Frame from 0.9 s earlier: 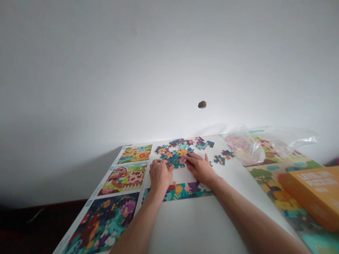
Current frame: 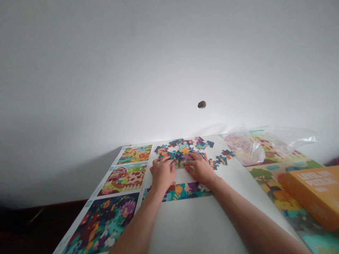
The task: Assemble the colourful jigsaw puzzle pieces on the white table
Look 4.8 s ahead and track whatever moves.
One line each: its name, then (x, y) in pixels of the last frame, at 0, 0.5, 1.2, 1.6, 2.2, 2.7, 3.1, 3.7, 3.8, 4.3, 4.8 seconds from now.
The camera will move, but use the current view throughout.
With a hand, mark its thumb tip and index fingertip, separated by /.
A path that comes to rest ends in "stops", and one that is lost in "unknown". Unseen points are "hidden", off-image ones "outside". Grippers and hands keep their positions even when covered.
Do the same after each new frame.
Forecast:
teal and yellow corner puzzle piece: hidden (180, 165) (180, 165) (180, 165) (180, 165) (183, 166) (194, 167) (212, 188) (217, 187) (223, 187) (225, 189)
left hand: (173, 164)/(174, 162) (177, 167)/(177, 159) (176, 170)/(183, 162) (173, 165)/(173, 161) (174, 171)/(180, 165) (179, 170)/(180, 166) (188, 174)/(189, 164) (195, 188)/(197, 182) stops
right hand: (187, 167)/(183, 164) (188, 165)/(187, 154) (185, 167)/(184, 167) (185, 168)/(184, 166) (184, 171)/(182, 164) (188, 167)/(183, 161) (197, 165)/(193, 161) (206, 186)/(207, 181) (212, 184)/(213, 180) (219, 184)/(223, 181) (221, 186)/(221, 182)

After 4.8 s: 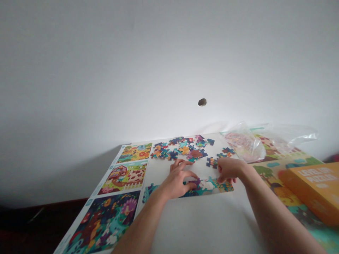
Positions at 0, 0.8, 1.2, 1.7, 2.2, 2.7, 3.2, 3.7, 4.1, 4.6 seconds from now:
assembled strip of puzzle pieces: (188, 191) (188, 191) (188, 191) (188, 191) (188, 191) (188, 191) (192, 197) stops
left hand: (196, 186)/(198, 180) (196, 187)/(198, 180) (197, 187)/(201, 181) (197, 187)/(200, 181) (197, 187)/(200, 181) (197, 187)/(200, 181) (199, 191)/(202, 185) (201, 193)/(199, 190) (199, 187)/(199, 185) (209, 203)/(211, 178)
right hand: (222, 184)/(222, 179) (219, 184)/(211, 179) (216, 186)/(211, 185) (221, 185)/(219, 185) (220, 186)/(218, 187) (217, 186)/(218, 188) (214, 190)/(216, 192) (195, 167)/(192, 165) (191, 167)/(187, 168) (191, 169)/(185, 170)

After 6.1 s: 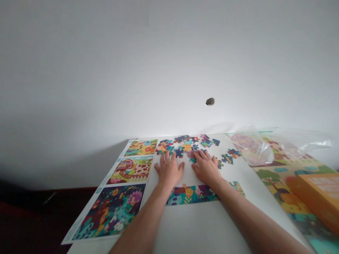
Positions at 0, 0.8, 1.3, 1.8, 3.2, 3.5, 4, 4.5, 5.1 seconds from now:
reddish-brown puzzle piece: hidden (191, 161) (190, 160) (188, 159) (213, 163) stops
left hand: (181, 162)/(176, 154) (187, 166)/(187, 156) (181, 163)/(182, 156) (183, 163)/(184, 159) (175, 161)/(178, 153) (180, 161)/(177, 152) (175, 158)/(175, 151) (178, 153)/(170, 145) (174, 156)/(175, 152)
right hand: (195, 164)/(193, 154) (197, 161)/(204, 152) (188, 178)/(181, 157) (194, 165)/(195, 155) (187, 168)/(184, 158) (197, 163)/(190, 155) (183, 170)/(180, 159) (184, 168)/(181, 158) (193, 162)/(204, 152)

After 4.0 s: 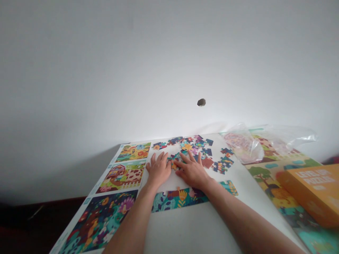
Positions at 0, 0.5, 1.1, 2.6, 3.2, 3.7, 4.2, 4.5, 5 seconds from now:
red, teal and navy puzzle piece: hidden hidden (167, 152) (167, 155) (168, 151) (171, 157) (180, 159) (169, 154) (171, 163)
left hand: (169, 161)/(169, 153) (172, 156)/(164, 148) (168, 159)/(169, 155) (166, 159)/(163, 154) (166, 151)/(164, 151) (172, 155)/(169, 157) (179, 159)/(179, 151) (168, 151)/(169, 147) (172, 156)/(174, 155)
right hand: (177, 173)/(173, 162) (178, 171)/(175, 160) (186, 164)/(197, 153) (187, 170)/(181, 161) (188, 162)/(197, 150) (191, 163)/(195, 153) (185, 159)/(183, 153) (173, 183)/(176, 161) (178, 170)/(178, 161)

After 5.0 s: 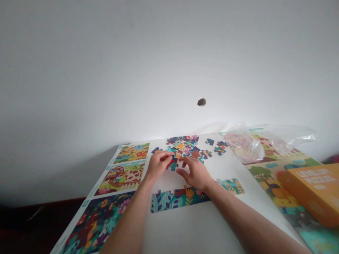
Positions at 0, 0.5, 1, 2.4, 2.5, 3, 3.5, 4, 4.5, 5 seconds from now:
red, teal and navy puzzle piece: (172, 164) (167, 172) (162, 182) (160, 184) stops
left hand: (172, 156)/(175, 156) (170, 166)/(167, 167) (164, 173)/(162, 172) (165, 179)/(165, 175) (166, 176)/(169, 172) (165, 179)/(166, 180) (162, 187)/(166, 175) (162, 191)/(164, 179) (160, 186)/(163, 177) (176, 160)/(184, 158)
right hand: (178, 171)/(178, 162) (174, 173)/(175, 174) (171, 195)/(166, 184) (171, 199)/(163, 189) (172, 199)/(164, 191) (172, 199)/(163, 189) (169, 199)/(166, 187) (181, 191)/(185, 184) (181, 191)/(184, 186) (185, 169)/(188, 172)

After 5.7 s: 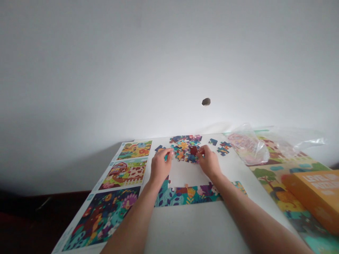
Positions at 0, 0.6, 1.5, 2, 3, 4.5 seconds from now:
reddish-brown puzzle piece: (194, 150) (182, 168) (180, 168) (183, 168) (191, 167) (192, 167)
orange patterned puzzle piece: (172, 153) (179, 158) (169, 156) (180, 154) (177, 157) (173, 155)
left hand: (171, 153)/(174, 151) (178, 160)/(179, 162) (165, 153)/(171, 158) (172, 159)/(177, 156) (174, 160)/(174, 159) (170, 161)/(172, 155)
right hand: (200, 154)/(199, 151) (185, 164)/(182, 165) (183, 165)/(181, 167) (188, 163)/(186, 160) (188, 168)/(191, 150) (190, 169)/(196, 163)

